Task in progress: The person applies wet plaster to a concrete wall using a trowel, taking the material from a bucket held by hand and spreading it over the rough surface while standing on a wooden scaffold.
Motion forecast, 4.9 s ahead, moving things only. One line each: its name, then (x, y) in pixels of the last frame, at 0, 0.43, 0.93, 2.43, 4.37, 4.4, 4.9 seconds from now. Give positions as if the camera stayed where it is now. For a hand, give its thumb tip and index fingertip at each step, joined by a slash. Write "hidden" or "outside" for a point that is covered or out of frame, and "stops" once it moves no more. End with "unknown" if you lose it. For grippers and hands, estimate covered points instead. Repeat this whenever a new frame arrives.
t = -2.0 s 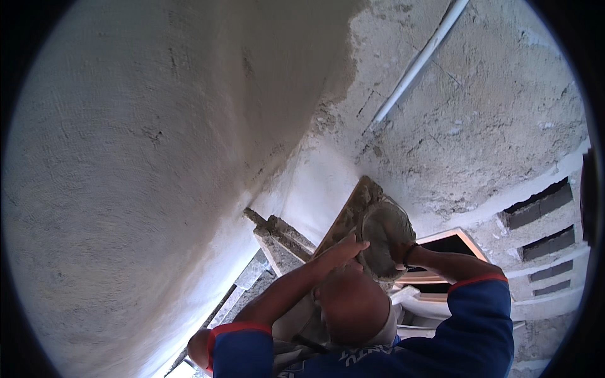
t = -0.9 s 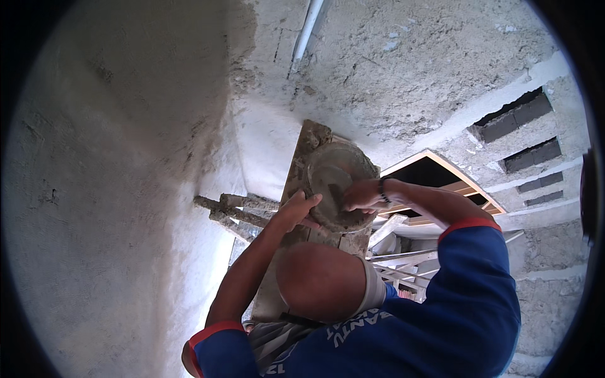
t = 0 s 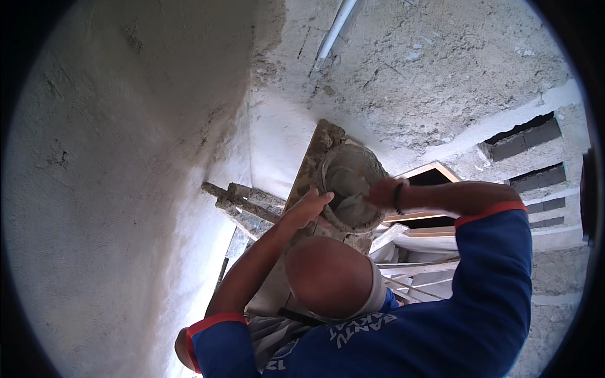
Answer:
plaster-coated bucket: (351, 187) (349, 187) (348, 187) (331, 193) (294, 182) (299, 180) (311, 191)
wooden-handled trowel: (352, 200) (349, 179) (344, 186) (329, 213) hidden hidden (316, 187)
left hand: (331, 193)/(319, 188) (329, 194)/(321, 184) (330, 194)/(321, 184) (315, 214)/(308, 205) (294, 195)/(291, 181) (291, 195)/(289, 181) (298, 209)/(292, 195)
right hand: (379, 203)/(379, 201) (367, 190)/(368, 186) (359, 191)/(364, 192) (352, 221)/(352, 219) (331, 194)/(330, 188) (328, 186)/(328, 180) (329, 190)/(330, 185)

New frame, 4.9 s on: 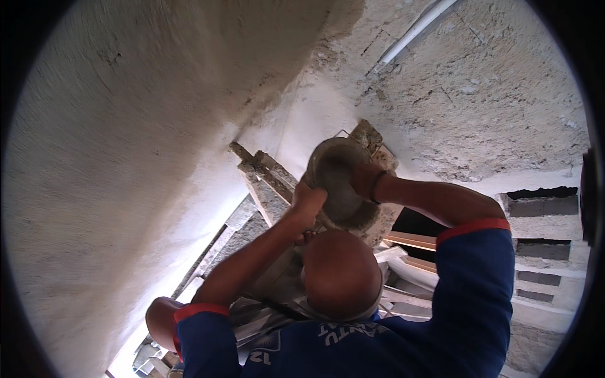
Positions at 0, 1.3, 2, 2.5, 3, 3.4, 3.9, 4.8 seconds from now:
plaster-coated bucket: (342, 182) (337, 183) (304, 166) (294, 170) (242, 201) (238, 202) (271, 185) (235, 219)
wooden-handled trowel: (346, 181) (360, 179) (310, 187) (314, 168) (297, 152) (306, 111) (286, 182) (290, 162)
left hand: (323, 195)/(322, 180) (316, 198)/(312, 186) (282, 191)/(275, 171) (271, 195)/(265, 176) (222, 229)/(216, 213) (217, 233)/(209, 213) (249, 209)/(242, 187) (214, 249)/(207, 231)
right hand: (357, 188)/(360, 184) (390, 187)/(387, 177) (339, 196)/(334, 182) (352, 172)/(345, 157) (332, 123)/(331, 118) (355, 109)/(345, 99) (317, 187)/(310, 178) (323, 135)/(314, 128)

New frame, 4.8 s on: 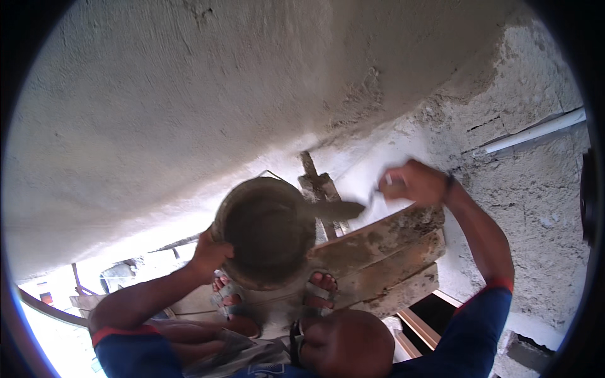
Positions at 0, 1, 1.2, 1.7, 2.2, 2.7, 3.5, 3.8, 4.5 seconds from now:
plaster-coated bucket: (265, 232) (344, 218) (344, 217) (312, 208) (279, 213) (338, 207) (379, 191) (374, 192) (372, 195)
wooden-handled trowel: (346, 209) (351, 230) (349, 223) (376, 212) (447, 105) (381, 190) (418, 197) (438, 201) (422, 208)
left hand: (229, 250)/(233, 229) (309, 229)/(315, 206) (307, 229)/(315, 204) (275, 224)/(280, 201) (241, 231)/(245, 209) (302, 221)/(308, 192) (342, 206)/(345, 180) (341, 205)/(341, 181) (343, 209)/(346, 184)
right hand: (392, 200)/(387, 187) (375, 249)/(372, 237) (380, 248)/(381, 230) (420, 236)/(422, 214) (482, 127)/(478, 114) (406, 222)/(400, 201) (457, 235)/(463, 211) (483, 213)/(484, 200) (455, 232)/(452, 218)

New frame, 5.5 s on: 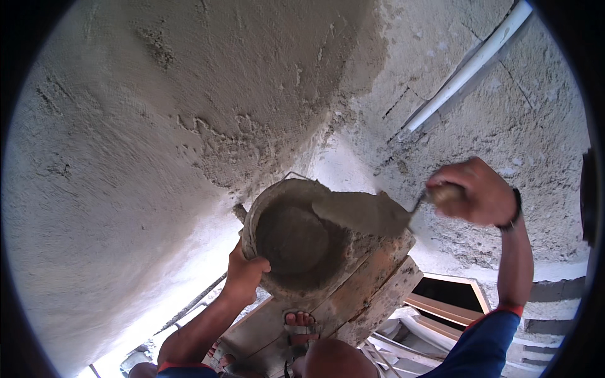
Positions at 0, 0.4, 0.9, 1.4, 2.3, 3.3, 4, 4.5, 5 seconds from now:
plaster-coated bucket: (296, 238) (294, 238) (309, 238) (299, 241) (211, 277) (320, 241) (311, 219) (301, 224) (324, 214)
wooden-handled trowel: (375, 213) (418, 78) (329, 234) (309, 250) (315, 129) (325, 251) (371, 225) (458, 21) (360, 207)
left hand: (267, 264)/(264, 234) (263, 266)/(261, 237) (282, 265)/(281, 233) (269, 265)/(268, 236) (184, 305)/(181, 281) (285, 261)/(287, 230) (274, 247)/(272, 213) (269, 249)/(267, 219) (284, 236)/(280, 196)
right hand: (436, 202)/(432, 187) (463, 108)/(459, 93) (365, 240)/(360, 229) (349, 265)/(341, 247) (373, 134)/(362, 116) (364, 270)/(360, 255) (441, 238)/(441, 210) (515, 59)/(510, 48) (394, 225)/(390, 209)

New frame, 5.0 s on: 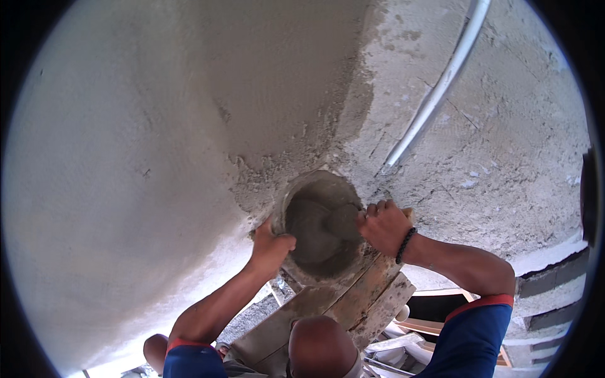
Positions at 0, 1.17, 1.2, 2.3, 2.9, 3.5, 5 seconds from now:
plaster-coated bucket: (320, 227) (253, 261) (256, 264) (297, 253) (320, 213) (322, 221) hidden
wooden-handled trowel: (345, 221) (303, 218) (329, 147) (304, 269) (353, 211) (421, 9) outside
left hand: (291, 242)/(288, 216) (217, 289)/(216, 254) (218, 289)/(218, 256) (268, 267)/(264, 233) (278, 237)/(278, 203) (285, 247)/(284, 217) unknown
right hand: (371, 232)/(367, 221) (349, 190)/(343, 166) (347, 151)/(342, 128) (346, 270)/(337, 257) (409, 224)/(405, 196) (462, 26)/(463, 20) unknown

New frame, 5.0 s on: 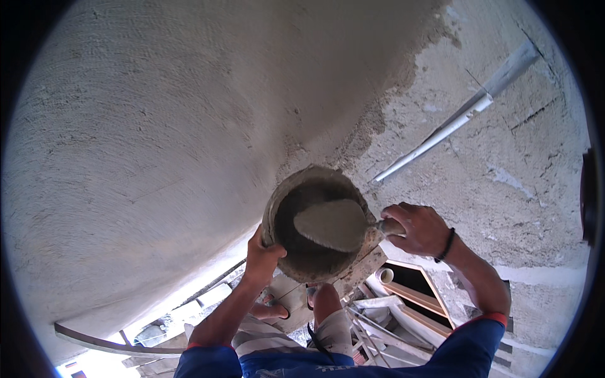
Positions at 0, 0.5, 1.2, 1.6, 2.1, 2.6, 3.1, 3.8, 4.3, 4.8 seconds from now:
plaster-coated bucket: hidden (285, 248) (334, 249) (359, 240) (364, 218) (330, 220) (401, 215) (433, 211) (387, 190) (379, 197)
wooden-handled trowel: (342, 225) (368, 71) (370, 224) (351, 248) (506, 249) hidden (464, 204) (419, 218) (534, 169) hidden
right hand: (391, 235)/(386, 216) (436, 100)/(434, 81) (396, 247)/(400, 239) (410, 271)/(400, 247) (569, 233)/(573, 173) unknown

